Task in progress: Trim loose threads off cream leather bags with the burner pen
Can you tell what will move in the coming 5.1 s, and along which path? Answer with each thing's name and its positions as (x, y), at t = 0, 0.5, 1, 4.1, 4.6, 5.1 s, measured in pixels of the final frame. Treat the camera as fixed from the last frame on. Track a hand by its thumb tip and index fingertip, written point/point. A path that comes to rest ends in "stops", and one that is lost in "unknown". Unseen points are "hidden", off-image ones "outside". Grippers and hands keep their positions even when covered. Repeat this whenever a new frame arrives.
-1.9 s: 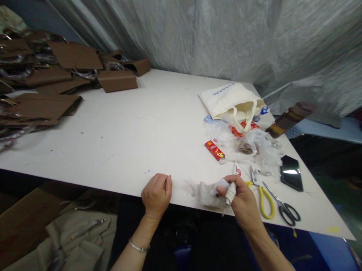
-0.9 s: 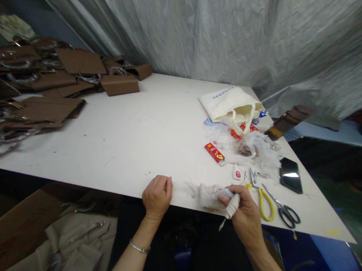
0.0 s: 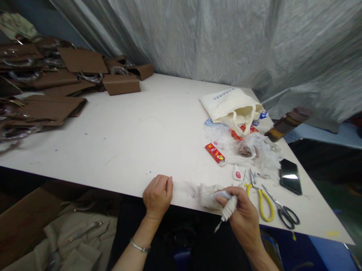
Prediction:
white tape-wrapped burner pen: (229, 209) (239, 203) (261, 200) (125, 199) (123, 199) (121, 200)
left hand: (170, 179)/(169, 185) (170, 178)/(169, 185) (170, 178)/(169, 184) outside outside outside
right hand: (219, 197)/(223, 195) (226, 192)/(231, 190) (250, 194)/(254, 188) (116, 201)/(121, 187) unknown

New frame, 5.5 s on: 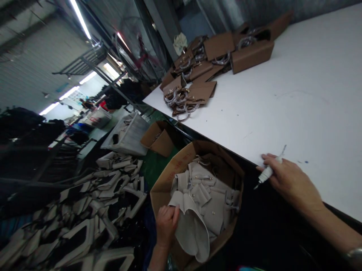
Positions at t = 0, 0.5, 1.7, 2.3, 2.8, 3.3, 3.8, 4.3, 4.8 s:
cream leather bag: (190, 228) hidden hidden hidden hidden outside outside outside outside

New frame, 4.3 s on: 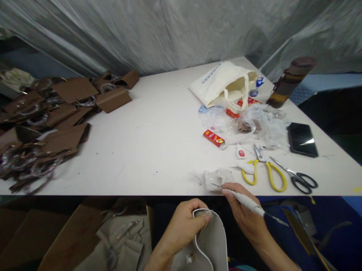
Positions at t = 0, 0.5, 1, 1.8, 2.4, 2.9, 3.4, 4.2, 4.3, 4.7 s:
white tape-wrapped burner pen: (248, 203) (251, 200) (252, 206) (254, 207) (257, 204) (240, 204) (236, 210) outside outside outside
cream leather bag: (206, 244) (210, 252) (213, 255) (201, 249) (199, 251) (201, 253) (201, 253) outside outside outside
left hand: (209, 217)/(209, 218) (214, 224)/(214, 224) (215, 226)/(215, 228) (201, 214)/(198, 213) (201, 216)/(197, 215) (203, 218)/(200, 216) (203, 214)/(198, 213) (195, 231)/(190, 230) (180, 233)/(175, 232) outside
right hand: (226, 193)/(223, 191) (231, 200)/(226, 210) (231, 207)/(229, 221) (230, 193)/(226, 193) (230, 196)/(225, 201) (219, 204)/(217, 216) (215, 208)/(213, 218) (244, 247)/(231, 237) (249, 245)/(236, 233) (234, 262)/(233, 257)

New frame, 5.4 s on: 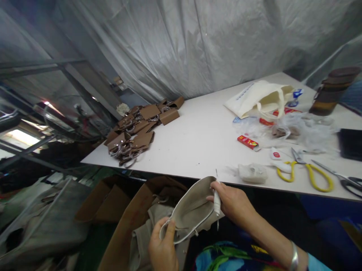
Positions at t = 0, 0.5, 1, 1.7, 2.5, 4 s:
white tape-wrapped burner pen: (217, 201) (218, 209) (223, 207) (224, 207) (286, 188) (277, 175)
cream leather bag: (191, 212) (195, 214) (195, 224) (200, 240) (203, 220) (244, 210)
left hand: (173, 218)/(170, 220) (176, 221)/(173, 225) (167, 224)/(167, 226) (210, 203)/(218, 194) (204, 178)/(202, 180) (248, 193)/(246, 194)
right hand: (211, 198)/(214, 191) (219, 201)/(214, 200) (215, 203)/(217, 199) (214, 198)/(217, 197) (265, 174)/(258, 170) (259, 173)/(255, 185)

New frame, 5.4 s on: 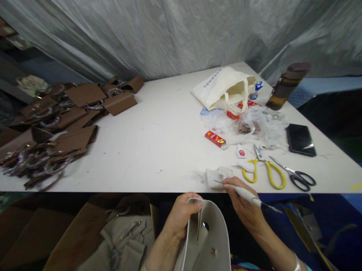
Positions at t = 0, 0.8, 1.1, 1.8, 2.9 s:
white tape-wrapped burner pen: (245, 194) (239, 199) (237, 201) (249, 229) (210, 251)
cream leather bag: (206, 237) (203, 241) (204, 242) (204, 248) outside
left hand: (205, 204)/(200, 203) (202, 205)/(198, 205) (201, 203)/(197, 204) (200, 206)/(195, 207) (195, 239)/(194, 238)
right hand: (226, 186)/(222, 188) (220, 197)/(215, 204) (216, 199)/(213, 205) (224, 213)/(213, 204) (191, 247)/(198, 243)

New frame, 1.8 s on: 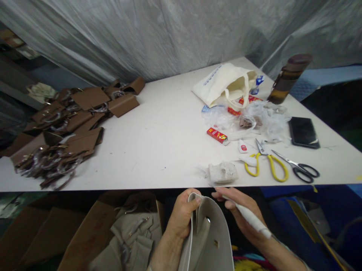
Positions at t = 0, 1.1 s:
white tape-wrapped burner pen: (250, 217) (214, 239)
cream leather bag: (208, 236) outside
left hand: (203, 198)/(199, 200) (199, 229)/(199, 228)
right hand: (226, 203)/(216, 196) (195, 235)/(203, 232)

